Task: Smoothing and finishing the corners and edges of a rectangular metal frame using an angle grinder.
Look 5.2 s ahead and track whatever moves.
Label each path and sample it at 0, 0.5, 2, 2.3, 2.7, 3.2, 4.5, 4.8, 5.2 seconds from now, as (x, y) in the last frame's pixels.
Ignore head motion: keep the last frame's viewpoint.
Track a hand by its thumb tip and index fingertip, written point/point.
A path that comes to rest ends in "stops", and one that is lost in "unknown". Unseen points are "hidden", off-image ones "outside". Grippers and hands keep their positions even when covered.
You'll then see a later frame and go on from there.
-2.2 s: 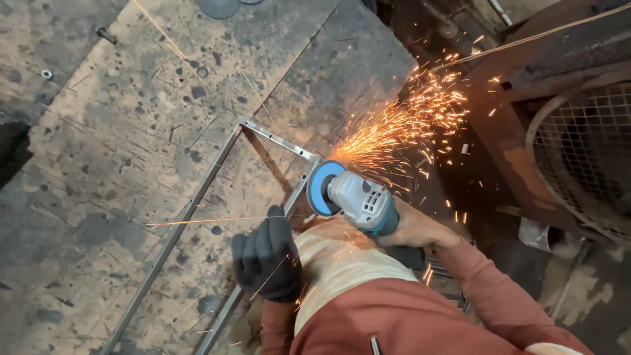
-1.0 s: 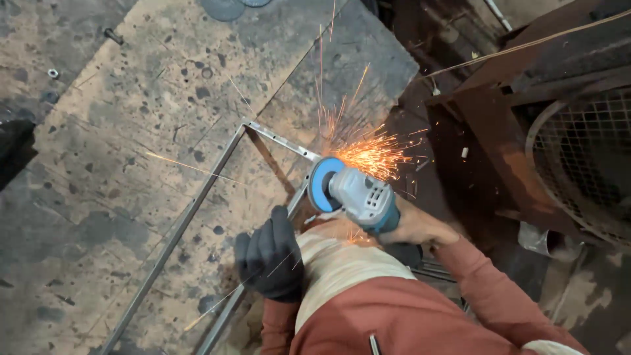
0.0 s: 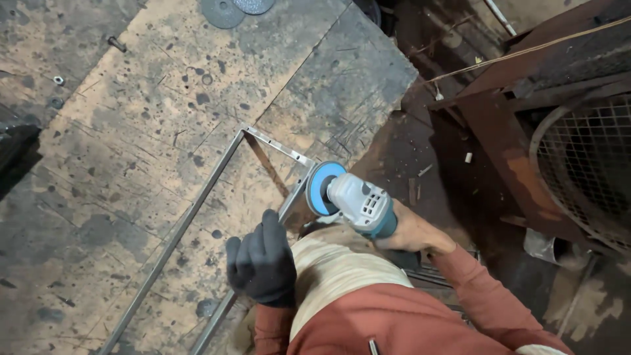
teal and silver angle grinder: (362, 205) (362, 208) (326, 121) (331, 122) (331, 118) (327, 100) (320, 116) stops
rectangular metal frame: (214, 233) (208, 234) (206, 240) (202, 242) (196, 237) (205, 255) (194, 256) stops
left hand: (270, 216)/(268, 212) (287, 224)/(278, 212) (260, 148)/(245, 158) (263, 147)/(251, 153) (263, 144)/(249, 153) (262, 170)/(247, 179) (269, 162)/(248, 178) (267, 170)/(246, 180) (268, 168)/(240, 178)
right hand: (373, 247)/(358, 211) (374, 251)/(360, 219) (354, 131)/(319, 137) (358, 132)/(322, 138) (361, 130)/(328, 137) (349, 115)/(317, 119) (340, 135)/(305, 131) (337, 138)/(306, 132) (343, 140)/(310, 136)

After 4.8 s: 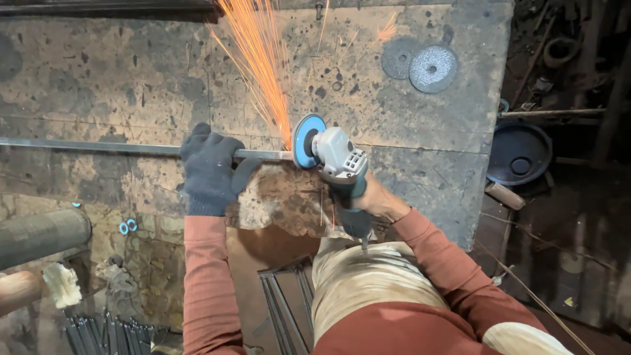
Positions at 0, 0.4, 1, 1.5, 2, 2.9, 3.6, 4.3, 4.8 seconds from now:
teal and silver angle grinder: (346, 177) (347, 180) (348, 180) (349, 191) (333, 191) (330, 192) (306, 212) (300, 240) (319, 296)
rectangular metal frame: (158, 150) (157, 150) (156, 152) (146, 157) (129, 158) (124, 157) (133, 162) (159, 173) (221, 184)
left hand: (259, 161)/(241, 151) (260, 161)/(239, 146) (260, 164)/(241, 150) (253, 161)/(239, 152) (238, 148)/(218, 140) (232, 148)/(217, 141) (229, 168)/(224, 156) (240, 193)/(240, 182) (277, 241)/(276, 230)
right hand: (337, 201)/(325, 173) (338, 207)/(324, 178) (343, 207)/(330, 177) (346, 218)/(330, 183) (324, 220)/(318, 194) (311, 216)/(317, 190) (286, 235)/(299, 206) (280, 263)/(297, 238) (296, 320)/(318, 293)

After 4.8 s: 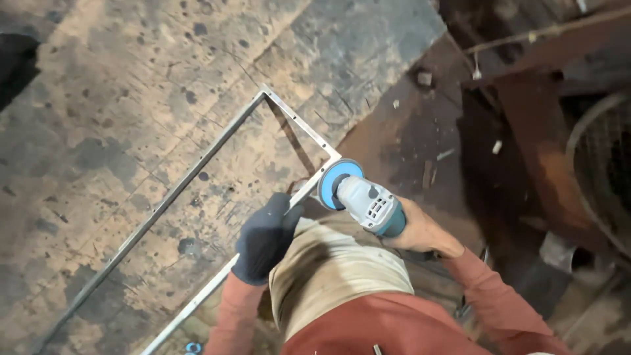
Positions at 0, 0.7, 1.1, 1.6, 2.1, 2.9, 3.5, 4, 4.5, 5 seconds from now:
teal and silver angle grinder: (373, 208) (376, 214) (378, 220) (380, 215) (405, 194) (420, 194) (411, 198) (418, 190) (418, 183) (317, 168)
rectangular metal frame: (202, 222) (220, 206) (219, 207) (227, 214) (227, 210) (228, 208) (239, 209) (242, 219) (223, 244) (176, 262)
left hand: (300, 208)/(288, 203) (317, 216)/(309, 211) (314, 219)/(308, 214) (319, 222)/(308, 230) (317, 218)/(309, 222) (318, 213)/(311, 210) (323, 209)/(318, 209) (321, 219)/(311, 215) (321, 214)/(316, 213) (234, 190)/(211, 178)
right hand: (380, 242)/(369, 209) (376, 253)/(373, 225) (376, 259)/(374, 217) (384, 250)/(378, 227) (412, 224)/(408, 208) (431, 219)/(414, 207) (422, 221)/(401, 207) (433, 213)/(408, 204) (434, 208)/(409, 195) (319, 193)/(316, 162)

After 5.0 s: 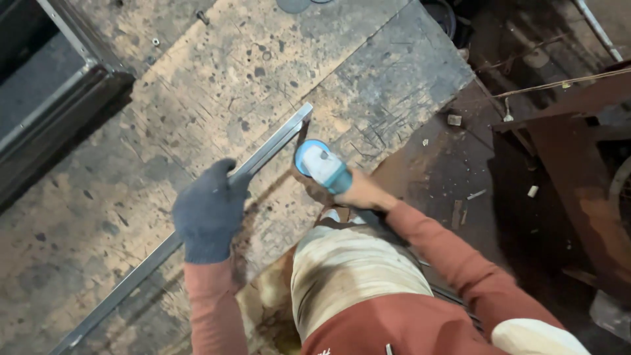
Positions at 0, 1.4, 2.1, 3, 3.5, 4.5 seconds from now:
teal and silver angle grinder: (333, 177) (284, 140) (290, 148) (281, 139) (283, 135) (315, 145)
rectangular metal frame: (192, 227) (230, 195) (235, 194) (210, 188) (217, 177) (173, 176)
left hand: (247, 176)/(231, 165) (280, 222)/(269, 225) (275, 219)/(262, 222) (230, 184)/(224, 179) (226, 173)/(219, 172) (193, 135)/(185, 136)
right hand: (332, 200)/(334, 172) (271, 159)/(276, 149) (282, 169)/(286, 153) (270, 158)/(281, 139) (271, 151)/(280, 137) (311, 167)/(318, 144)

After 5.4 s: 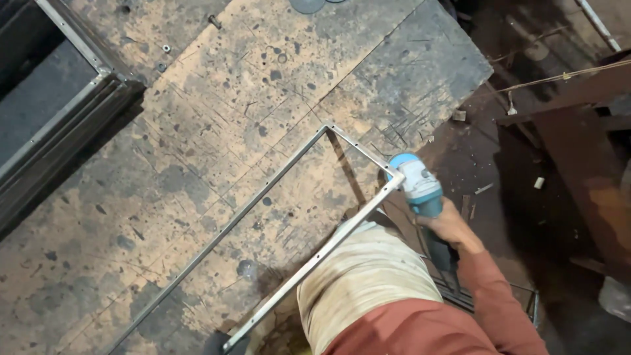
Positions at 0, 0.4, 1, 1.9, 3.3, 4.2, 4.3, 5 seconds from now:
teal and silver angle grinder: (425, 195) (436, 181) (442, 176) (370, 161) (393, 147) (474, 140) (474, 138) (480, 137)
rectangular metal frame: (262, 230) (268, 235) (264, 232) (273, 250) (268, 257) (146, 208) (124, 193) (162, 228)
right hand: (415, 221)/(421, 205) (428, 205)/(437, 191) (429, 195)/(441, 182) (371, 183)/(383, 150) (390, 169)/(399, 154) (456, 160)/(462, 151) (456, 160)/(463, 152) (463, 156)/(467, 149)

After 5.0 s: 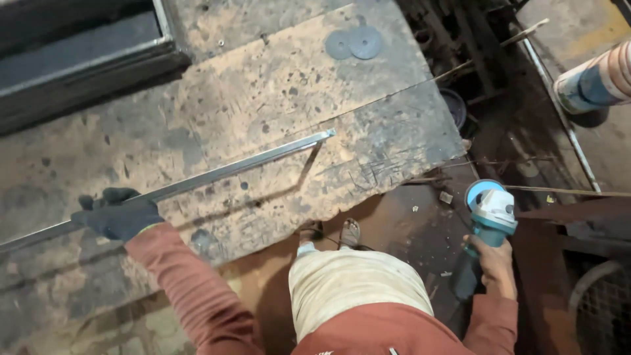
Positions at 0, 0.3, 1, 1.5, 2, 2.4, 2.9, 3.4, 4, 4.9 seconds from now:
teal and silver angle grinder: (489, 227) (480, 218) (420, 212) (402, 224) (400, 227) (399, 228) (399, 221) (409, 233) (397, 234) (396, 235)
rectangular metal frame: (168, 192) (174, 186) (168, 206) (204, 200) (224, 189) (228, 185) (229, 189) (231, 186) (236, 185) (238, 185)
left hand: (72, 222)/(81, 201) (77, 226)/(81, 206) (237, 173)/(205, 144) (291, 190)/(280, 177) (297, 188)/(292, 182) (297, 189)/(291, 182) (300, 196)/(296, 191) (299, 194)/(295, 189) (303, 194)/(298, 186) (307, 196)/(300, 185)
right hand: (469, 238)/(473, 233) (461, 233)/(469, 229) (408, 239)/(417, 219) (397, 259)/(398, 230) (390, 260)/(398, 230) (391, 261)/(400, 228) (390, 256)/(396, 225) (402, 269)/(409, 236) (387, 267)/(395, 235) (391, 268)/(403, 229)

